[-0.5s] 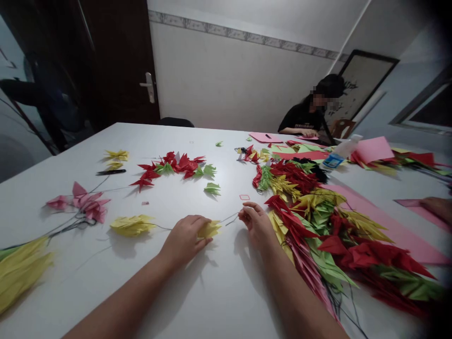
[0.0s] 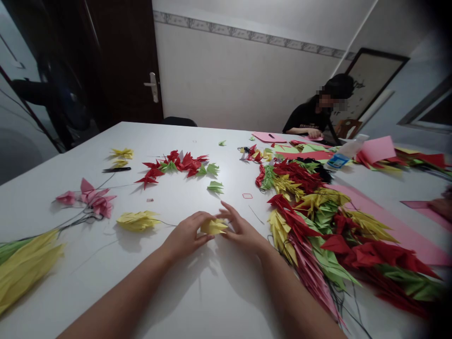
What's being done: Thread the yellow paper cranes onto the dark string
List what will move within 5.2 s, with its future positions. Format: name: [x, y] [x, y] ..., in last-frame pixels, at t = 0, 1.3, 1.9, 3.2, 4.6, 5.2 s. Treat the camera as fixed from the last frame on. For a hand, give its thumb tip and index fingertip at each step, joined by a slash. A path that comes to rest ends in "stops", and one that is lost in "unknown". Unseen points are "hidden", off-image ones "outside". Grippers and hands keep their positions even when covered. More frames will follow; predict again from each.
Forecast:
bunch of yellow paper cranes: [214, 227] [183, 224] [180, 223] [173, 221] [165, 224] [164, 226]
bunch of yellow paper cranes: [138, 221] [138, 221] [138, 221] [156, 225] stops
dark string: [167, 224] [225, 220] [234, 225] [234, 225] [234, 225] [226, 226]
left hand: [213, 234]/[216, 221] [182, 233]/[183, 221] [175, 232]/[178, 220] [154, 230]/[155, 220] [160, 231]/[162, 219] [155, 231]/[160, 221]
right hand: [224, 229]/[220, 208] [245, 219]/[245, 225] [189, 200]/[187, 206] [179, 218]/[182, 216] [173, 229]/[170, 218] [193, 219]/[188, 213]

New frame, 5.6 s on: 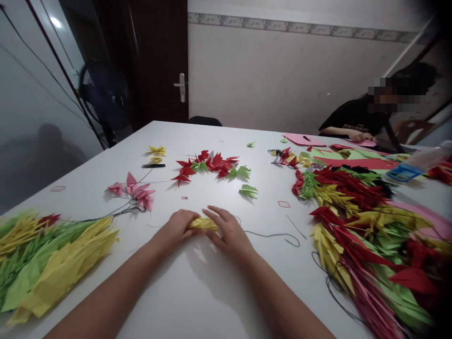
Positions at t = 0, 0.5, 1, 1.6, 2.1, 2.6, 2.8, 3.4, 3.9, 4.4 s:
bunch of yellow paper cranes: [206, 224] [196, 226] [205, 221] [202, 221] [204, 224] [208, 226] [209, 224] [210, 224] [207, 225] [203, 223]
left hand: [199, 229]/[200, 219] [185, 214]/[188, 196] [197, 226]/[203, 216] [202, 224]/[205, 214] [199, 232]/[202, 212] [198, 233]/[202, 219] [200, 235]/[203, 217] [204, 229]/[206, 220] [204, 231]/[204, 222] [199, 228]/[199, 220]
right hand: [209, 227]/[204, 209] [205, 227]/[197, 215] [209, 227]/[203, 207] [209, 226]/[200, 215] [209, 230]/[202, 218] [210, 233]/[205, 214] [209, 233]/[205, 212] [211, 226]/[209, 214] [226, 218]/[215, 214] [221, 215]/[224, 220]

